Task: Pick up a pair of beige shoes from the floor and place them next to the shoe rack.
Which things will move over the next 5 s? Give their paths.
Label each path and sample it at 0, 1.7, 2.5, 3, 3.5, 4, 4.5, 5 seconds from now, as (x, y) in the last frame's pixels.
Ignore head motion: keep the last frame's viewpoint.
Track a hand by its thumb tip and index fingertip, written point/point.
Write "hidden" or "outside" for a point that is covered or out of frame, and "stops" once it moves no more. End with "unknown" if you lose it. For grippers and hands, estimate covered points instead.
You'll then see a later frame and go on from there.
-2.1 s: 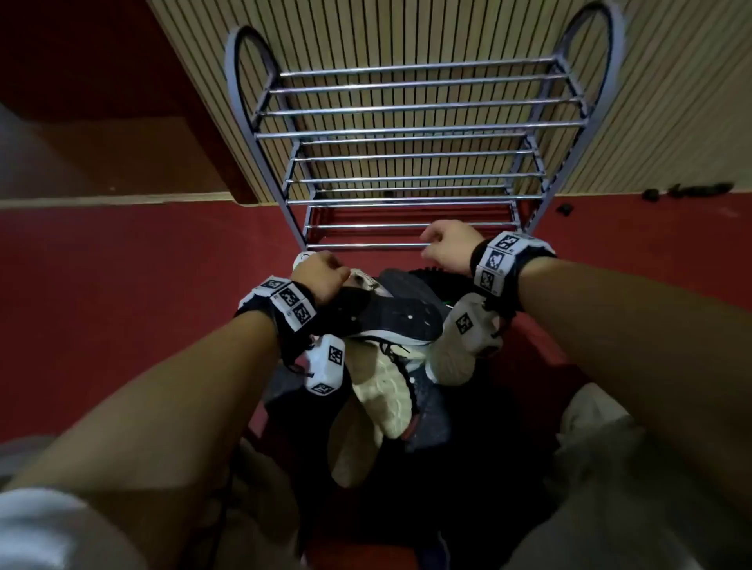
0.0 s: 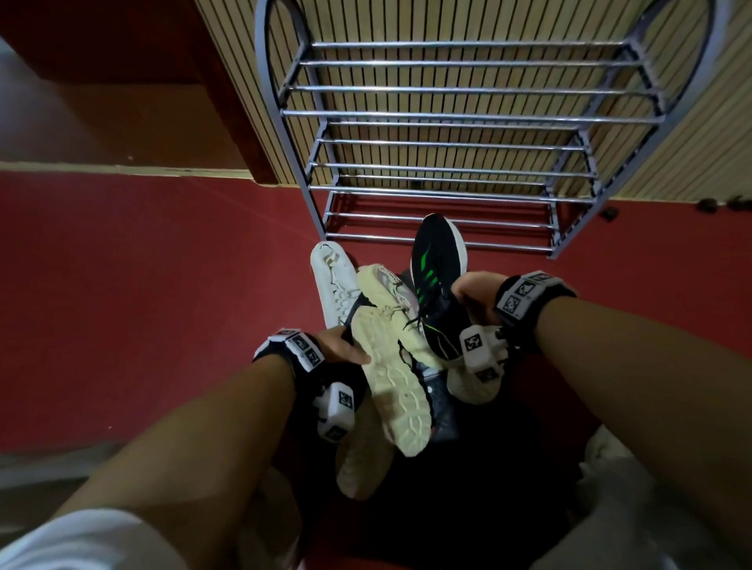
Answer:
beige sneaker: (394, 378) (409, 284) (456, 221) (484, 233) (482, 248) (497, 193) (666, 147) (707, 280)
beige sneaker: (397, 306) hidden (408, 315) (408, 304) (398, 255) (399, 149) (594, 94) (629, 267)
black sneaker with green stripes: (438, 284) hidden (463, 323) stops
left hand: (371, 368)/(367, 349) (369, 220)/(378, 237) (395, 301)/(391, 301) (410, 306)/(392, 312) (375, 263)/(369, 252) (401, 172)/(389, 170) (536, 117)/(535, 126) (592, 262)/(588, 278)
right hand: (447, 298)/(450, 298) (419, 291)/(410, 276) (454, 229)/(460, 215) (484, 239)/(489, 230) (476, 243)/(476, 241) (505, 186)/(483, 183) (658, 147)/(630, 144) (701, 272)/(667, 274)

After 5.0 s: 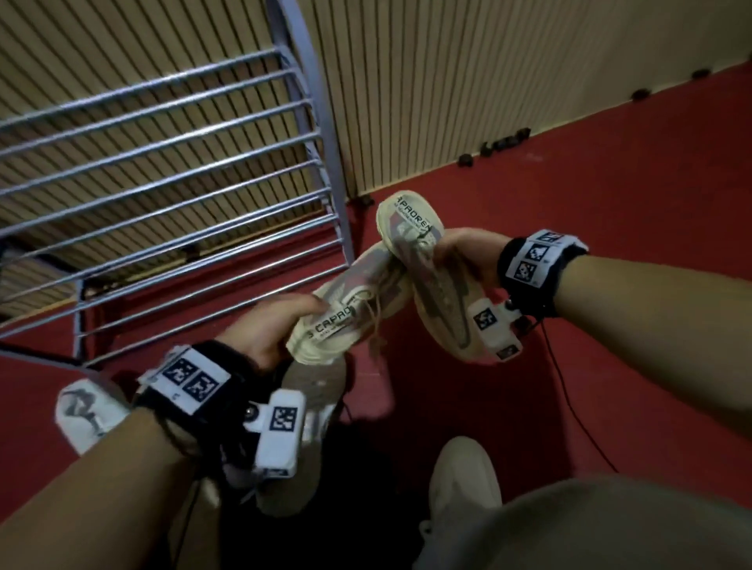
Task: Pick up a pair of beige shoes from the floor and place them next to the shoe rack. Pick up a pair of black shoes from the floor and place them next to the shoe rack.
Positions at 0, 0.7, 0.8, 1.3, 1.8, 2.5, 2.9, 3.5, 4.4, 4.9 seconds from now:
beige sneaker: (437, 276) (465, 308) (468, 309) (450, 292) (450, 289) (440, 260) stops
beige sneaker: (353, 306) (420, 296) (422, 298) (413, 301) (414, 303) (393, 277) stops
black sneaker with green stripes: (260, 412) (260, 412) (260, 412) (260, 412) (260, 412) (260, 412) (260, 412) (251, 406) (135, 422) (90, 423)
left hand: (327, 308)/(340, 319) (428, 326)/(421, 336) (433, 333)/(425, 336) (435, 334)/(417, 323) (427, 338)/(422, 333) (234, 320)/(221, 316) (142, 403)/(154, 401) (178, 437)/(185, 428) (49, 479)/(63, 473) outside
right hand: (433, 267)/(422, 269) (480, 303)/(482, 285) (485, 302)/(483, 286) (464, 275)/(467, 273) (454, 294)/(458, 298) (245, 265)/(248, 227) (216, 377)/(222, 337) (253, 404)/(262, 401) (156, 438)/(169, 422) (123, 437)/(114, 426)

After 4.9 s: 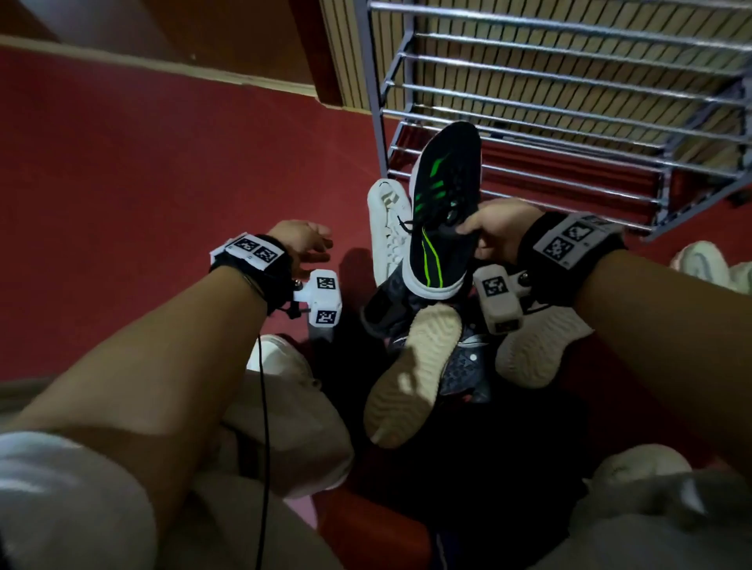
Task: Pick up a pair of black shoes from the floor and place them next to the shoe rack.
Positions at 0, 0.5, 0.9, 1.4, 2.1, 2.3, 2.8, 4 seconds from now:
black sneaker with green stripes: (442, 212) (429, 233) (438, 236) (451, 195) (556, 230) (565, 251) (621, 249) (663, 284)
black shoe with red sole marks: hidden (350, 337) (355, 320) (349, 177) (514, 256) (513, 263) (512, 243) (512, 219)
white sneaker: (538, 346) (538, 346) (538, 346) (538, 346) (538, 346) (538, 346) (538, 346) (590, 313)
left hand: (318, 251)/(336, 236) (339, 297)/(333, 298) (343, 303)/(325, 297) (355, 145)/(334, 132) (470, 228)/(468, 249) (449, 263)/(453, 267) (486, 271)/(488, 270) (594, 340)/(566, 321)
right hand: (456, 238)/(460, 225) (444, 251)/(451, 242) (455, 252)/(462, 246) (470, 208)/(472, 197) (572, 271)/(576, 269) (591, 290)/(601, 284) (643, 272)/(657, 276) (687, 304)/(702, 299)

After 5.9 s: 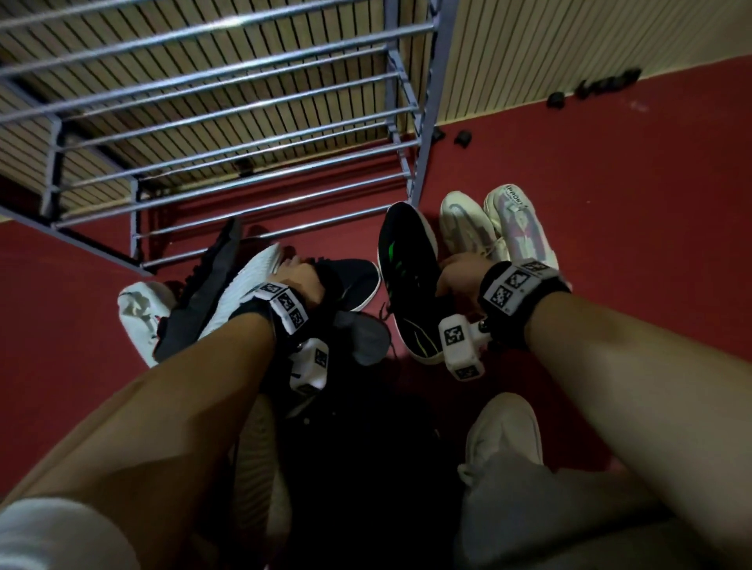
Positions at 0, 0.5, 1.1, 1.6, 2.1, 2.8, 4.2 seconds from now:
black sneaker with green stripes: (411, 282) (404, 260) (393, 229) (404, 195) (393, 160) (577, 162) (623, 230)
black sneaker with green stripes: hidden (336, 287) (331, 246) (330, 254) (404, 313) (527, 267) (589, 229)

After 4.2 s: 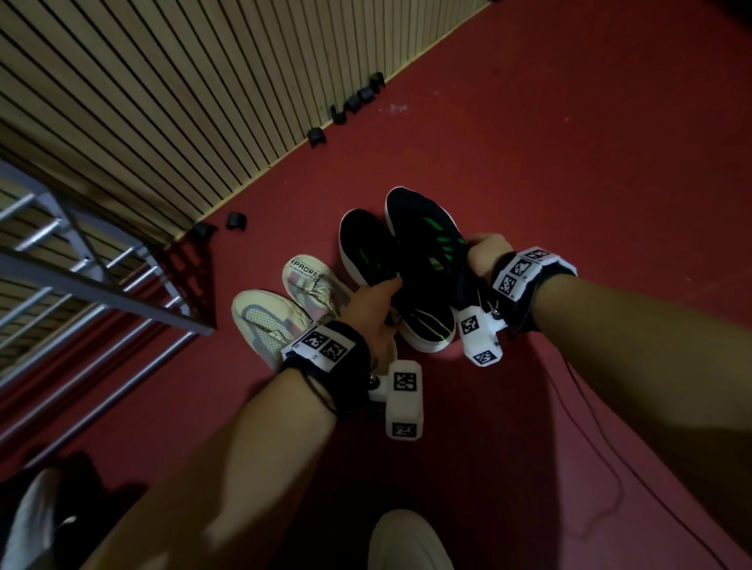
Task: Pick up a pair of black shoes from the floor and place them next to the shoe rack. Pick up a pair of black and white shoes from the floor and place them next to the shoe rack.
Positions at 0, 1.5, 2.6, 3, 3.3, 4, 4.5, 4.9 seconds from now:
black sneaker with green stripes: (432, 249) (408, 298) stops
black sneaker with green stripes: (388, 276) (363, 321) stops
left hand: (407, 282)/(408, 281) (61, 569)/outside outside outside outside outside outside outside
right hand: (472, 253)/(460, 249) (133, 531)/(163, 499) outside outside outside outside outside outside

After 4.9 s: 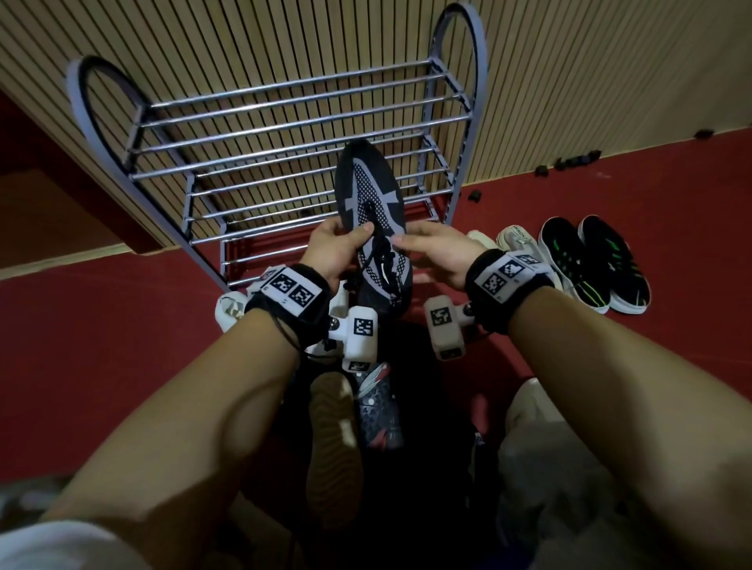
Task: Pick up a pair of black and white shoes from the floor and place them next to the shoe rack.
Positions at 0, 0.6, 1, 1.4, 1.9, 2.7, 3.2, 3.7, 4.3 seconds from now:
black and white patterned shoe: (374, 227) (359, 238) (333, 248) (331, 261) (338, 273) (324, 248) (334, 251) (463, 235) (653, 296)
dark shoe with grey heel: hidden (282, 385) (282, 385) (282, 385) (298, 381) (207, 318) (275, 316) (427, 288) (615, 335)
left hand: (371, 226)/(361, 223) (247, 248)/(255, 246) (221, 304)/(228, 304) (266, 362)/(265, 366) (295, 367)/(285, 362) (189, 319)/(186, 333) (264, 328)/(272, 328) (427, 309)/(432, 311) (598, 351)/(598, 356)
right hand: (391, 239)/(389, 239) (376, 253)/(372, 248) (347, 260)/(341, 261) (343, 269)/(337, 269) (349, 275)/(345, 276) (335, 256)/(331, 255) (344, 252)/(342, 253) (484, 247)/(474, 241) (682, 312)/(676, 316)

